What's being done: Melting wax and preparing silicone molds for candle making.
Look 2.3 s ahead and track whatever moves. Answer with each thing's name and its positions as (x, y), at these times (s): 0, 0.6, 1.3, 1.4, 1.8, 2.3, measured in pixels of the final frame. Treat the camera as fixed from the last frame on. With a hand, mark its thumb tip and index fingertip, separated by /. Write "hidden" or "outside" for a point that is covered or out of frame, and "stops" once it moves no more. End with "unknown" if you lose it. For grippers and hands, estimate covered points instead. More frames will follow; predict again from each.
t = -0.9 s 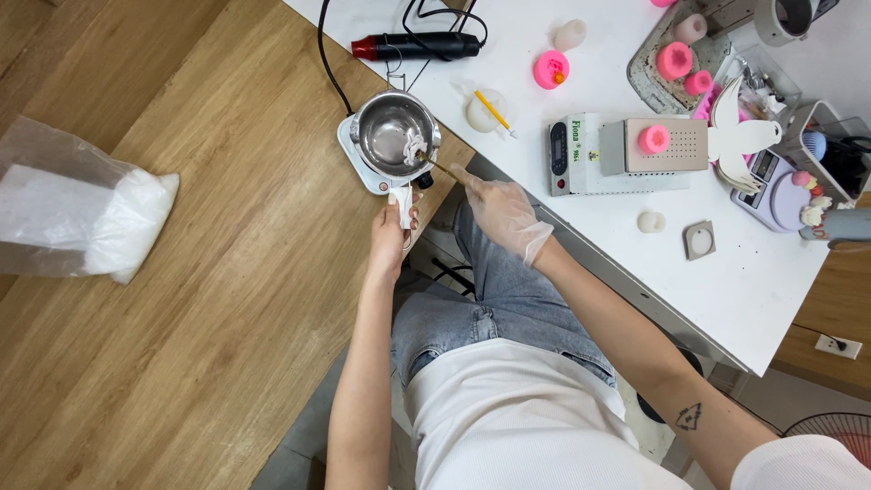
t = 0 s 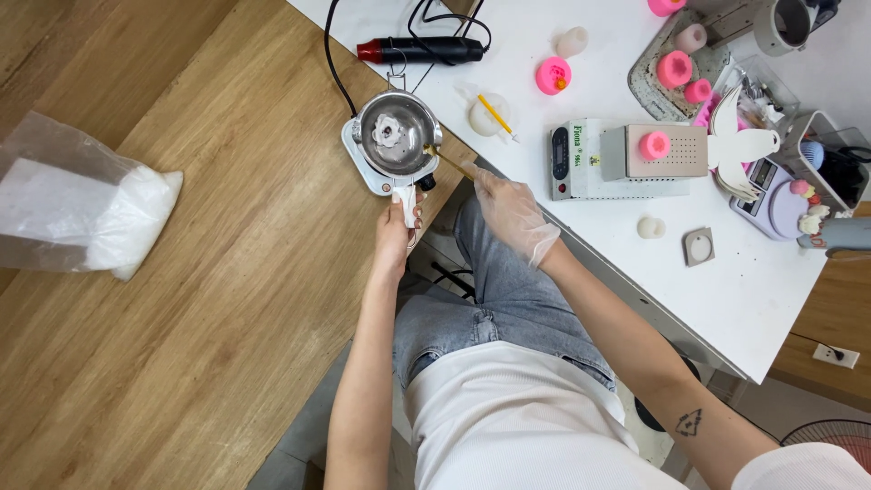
long gold metal spoon: (448, 161) (424, 143) (436, 141) (435, 136) (426, 146) (422, 142)
right hand: (477, 184)/(466, 160) (450, 143)/(443, 137) (456, 152)/(455, 143) (455, 148)/(454, 137) (455, 150)/(450, 142) (447, 146)/(440, 140)

